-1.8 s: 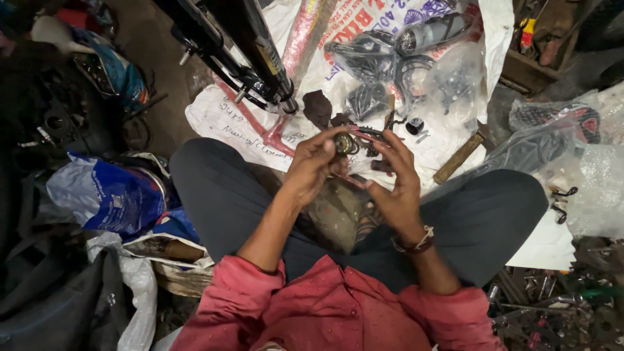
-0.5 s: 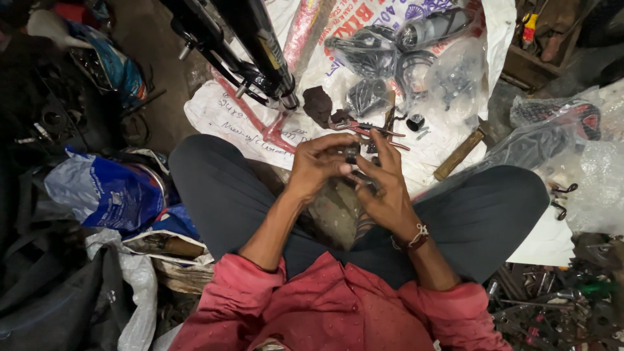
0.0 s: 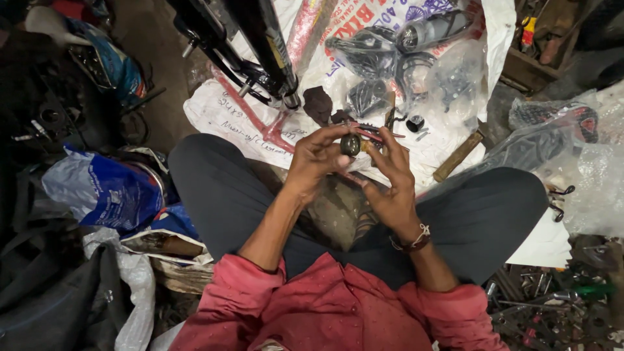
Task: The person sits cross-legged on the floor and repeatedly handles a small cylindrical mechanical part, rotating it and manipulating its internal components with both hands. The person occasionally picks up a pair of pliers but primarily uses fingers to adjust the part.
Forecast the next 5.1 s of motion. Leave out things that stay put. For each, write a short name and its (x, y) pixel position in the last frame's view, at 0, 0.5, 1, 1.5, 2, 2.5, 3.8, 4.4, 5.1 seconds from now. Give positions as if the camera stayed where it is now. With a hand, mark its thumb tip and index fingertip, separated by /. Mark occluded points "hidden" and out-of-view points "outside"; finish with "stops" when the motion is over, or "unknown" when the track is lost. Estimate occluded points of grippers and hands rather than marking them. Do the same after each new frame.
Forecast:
small cylindrical metal bearing part: (350, 145) (348, 146) (346, 143) (352, 159) (347, 144) (346, 143) (349, 146) (346, 144) (340, 141)
left hand: (348, 161)/(346, 132) (341, 155)/(343, 132) (340, 153)/(338, 131) (342, 162)/(352, 143) (342, 160)/(342, 127) (342, 160)/(338, 135) (342, 158)/(340, 132) (342, 159)/(334, 137) (338, 156)/(326, 137)
right hand: (367, 184)/(368, 143) (359, 183)/(356, 145) (367, 183)/(356, 159) (359, 196)/(356, 158) (357, 195)/(365, 147) (342, 200)/(353, 146) (340, 197)/(357, 142) (356, 183)/(356, 142) (367, 193)/(365, 135)

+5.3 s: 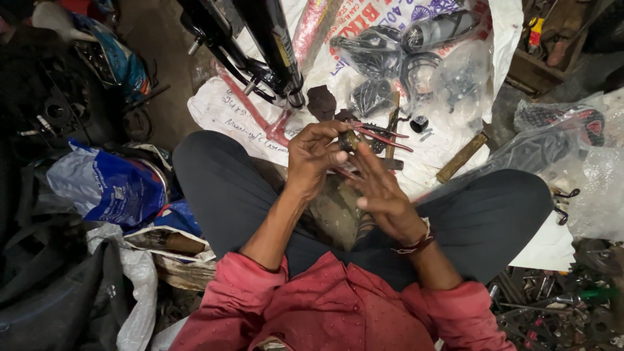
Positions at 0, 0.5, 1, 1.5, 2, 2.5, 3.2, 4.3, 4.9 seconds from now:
small cylindrical metal bearing part: (348, 141) (354, 152) (351, 149) (347, 135) (354, 141) (341, 139) (357, 157) (349, 147) (351, 147)
left hand: (345, 157)/(334, 136) (343, 160)/(343, 129) (345, 163)/(337, 139) (336, 138)/(335, 128) (344, 142)/(354, 127) (329, 128)/(348, 128) (352, 147)/(364, 151) (336, 134)/(357, 141) (344, 138)/(355, 137)
right hand: (360, 204)/(359, 142) (363, 190)/(370, 151) (351, 202)/(355, 154) (360, 193)/(370, 144) (365, 180)/(373, 135) (372, 178)/(356, 152) (364, 186)/(360, 162) (367, 186)/(356, 157) (377, 175)/(360, 147)

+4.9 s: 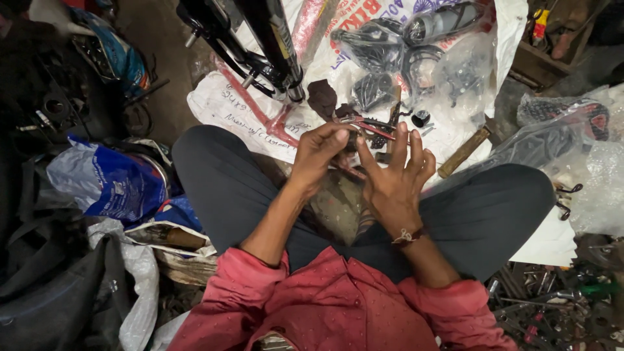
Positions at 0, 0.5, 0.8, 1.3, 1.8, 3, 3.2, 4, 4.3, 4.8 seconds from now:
small cylindrical metal bearing part: (350, 141) (346, 139) (338, 136) (351, 151) (350, 136) (355, 143) (357, 146) (362, 150) (355, 137) (349, 138)
left hand: (344, 132)/(354, 131) (334, 123)/(353, 131) (325, 121)/(346, 128) (341, 132)/(360, 145) (337, 135)/(353, 122) (346, 157)/(351, 130) (348, 158)/(354, 134) (354, 164)/(361, 136) (344, 145)/(353, 121) (345, 149)/(354, 123)
right hand: (377, 170)/(360, 141) (349, 194)/(360, 141) (350, 198)/(352, 145) (353, 182)/(352, 151) (357, 183)/(362, 146) (370, 174)/(369, 152) (372, 175)/(367, 153) (378, 174)/(377, 152) (376, 177)/(381, 142) (363, 176)/(365, 142)

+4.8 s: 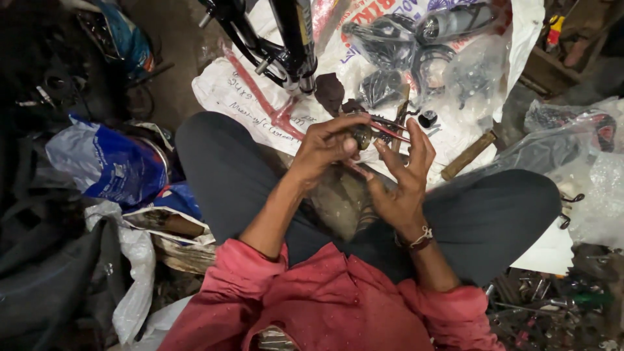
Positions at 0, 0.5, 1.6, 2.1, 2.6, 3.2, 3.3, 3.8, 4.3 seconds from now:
small cylindrical metal bearing part: (361, 136) (359, 134) (349, 126) (349, 126) (363, 134) (362, 147) (362, 147) (360, 134) (364, 140)
left hand: (357, 146)/(367, 120) (355, 143)/(366, 121) (344, 125)/(352, 114) (347, 124)/(349, 118) (350, 129)/(367, 126) (348, 135)/(373, 137) (350, 140)/(373, 136) (353, 146)/(358, 121) (359, 152)/(359, 130)
right hand: (372, 175)/(378, 140) (371, 178)/(366, 148) (381, 169)/(375, 135) (382, 170)/(363, 139) (362, 196)/(367, 135) (366, 186)/(369, 149) (363, 186)/(370, 146) (358, 195)/(363, 145) (360, 176)/(373, 133)

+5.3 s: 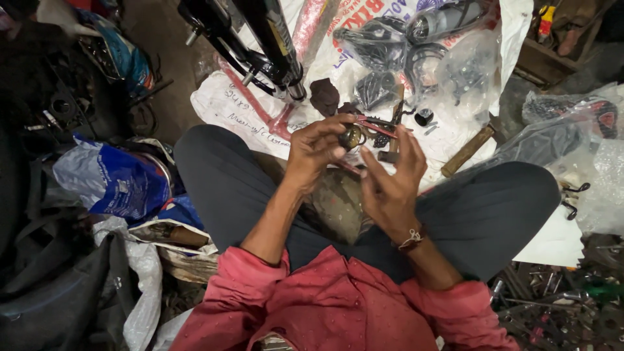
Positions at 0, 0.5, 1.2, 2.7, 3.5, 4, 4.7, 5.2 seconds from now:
left hand: (345, 152)/(342, 131) (345, 163)/(335, 149) (343, 155)/(328, 138) (346, 159)/(329, 132) (329, 135)/(344, 120) (340, 141)/(354, 129) (343, 135)/(353, 126) (359, 157)/(351, 132)
right hand: (370, 173)/(364, 145) (364, 176)/(367, 148) (355, 212)/(348, 152) (344, 205)/(358, 141) (364, 178)/(383, 134) (362, 178)/(379, 135) (365, 174)/(369, 143) (391, 184)/(385, 125)

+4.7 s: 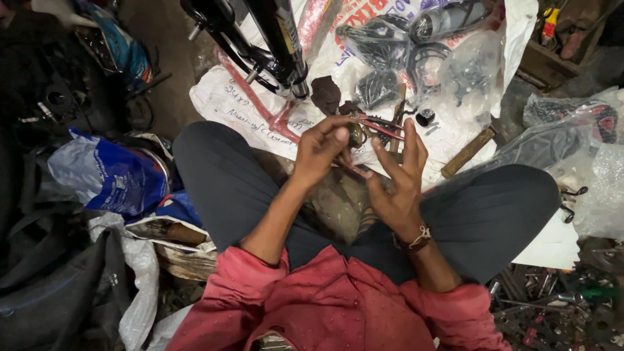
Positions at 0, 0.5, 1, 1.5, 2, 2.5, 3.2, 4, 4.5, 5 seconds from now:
small cylindrical metal bearing part: (354, 135) (362, 139) (357, 134) (345, 135) (358, 157) (354, 147) (338, 130) (355, 144) (355, 144) (350, 133)
left hand: (346, 132)/(356, 123) (361, 155)/(354, 130) (355, 147)/(348, 123) (327, 122)/(350, 131) (345, 142)/(361, 152) (349, 159)/(351, 136) (326, 128)/(336, 115) (346, 134)/(355, 145) (348, 145)/(364, 131) (344, 148)/(343, 127)
right hand: (368, 173)/(373, 141) (395, 183)/(390, 123) (366, 172)/(376, 132) (377, 173)/(370, 150) (365, 177)/(358, 160) (351, 200)/(358, 147) (359, 194)/(379, 133) (359, 189)/(365, 146) (353, 192)/(359, 148) (366, 191)/(379, 133)

